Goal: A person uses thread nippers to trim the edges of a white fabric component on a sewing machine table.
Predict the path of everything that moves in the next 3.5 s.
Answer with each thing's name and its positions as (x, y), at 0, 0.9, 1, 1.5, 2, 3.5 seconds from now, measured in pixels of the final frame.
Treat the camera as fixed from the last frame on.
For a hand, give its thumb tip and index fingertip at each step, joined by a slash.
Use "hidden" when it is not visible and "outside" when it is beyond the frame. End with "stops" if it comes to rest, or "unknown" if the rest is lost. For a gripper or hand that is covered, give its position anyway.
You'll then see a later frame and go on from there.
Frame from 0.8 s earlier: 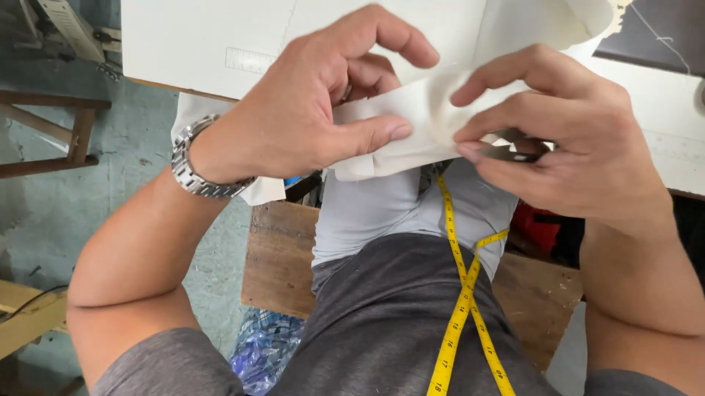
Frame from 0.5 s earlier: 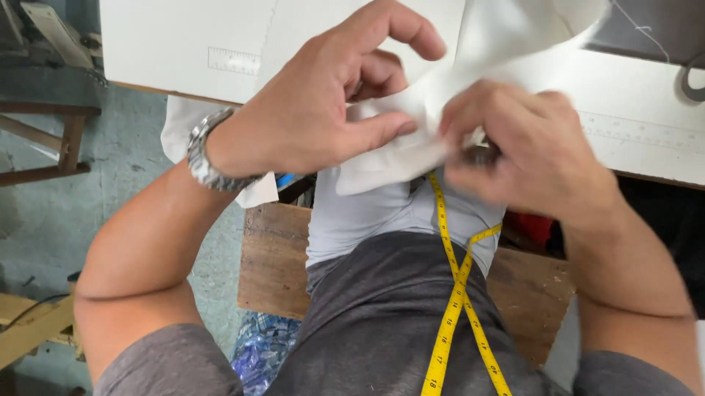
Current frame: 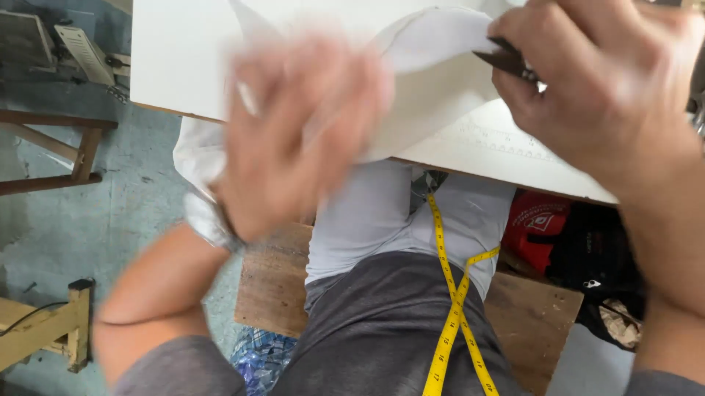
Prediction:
white fabric piece: (424, 72) (409, 89) (413, 90) (422, 97) (419, 108) (421, 112)
black thread nippers: (509, 61) (562, 153) (568, 165) (504, 188) (500, 188) (540, 181)
left hand: (379, 132)/(379, 104) (448, 148)/(439, 113) (451, 158)/(442, 125) (447, 169)/(440, 144) (446, 179)/(438, 160) (449, 164)/(449, 133)
right hand: (521, 45)/(507, 39) (535, 185)/(544, 130) (566, 181)/(549, 120) (478, 172)/(489, 161) (473, 173)/(488, 163) (502, 161)/(509, 160)

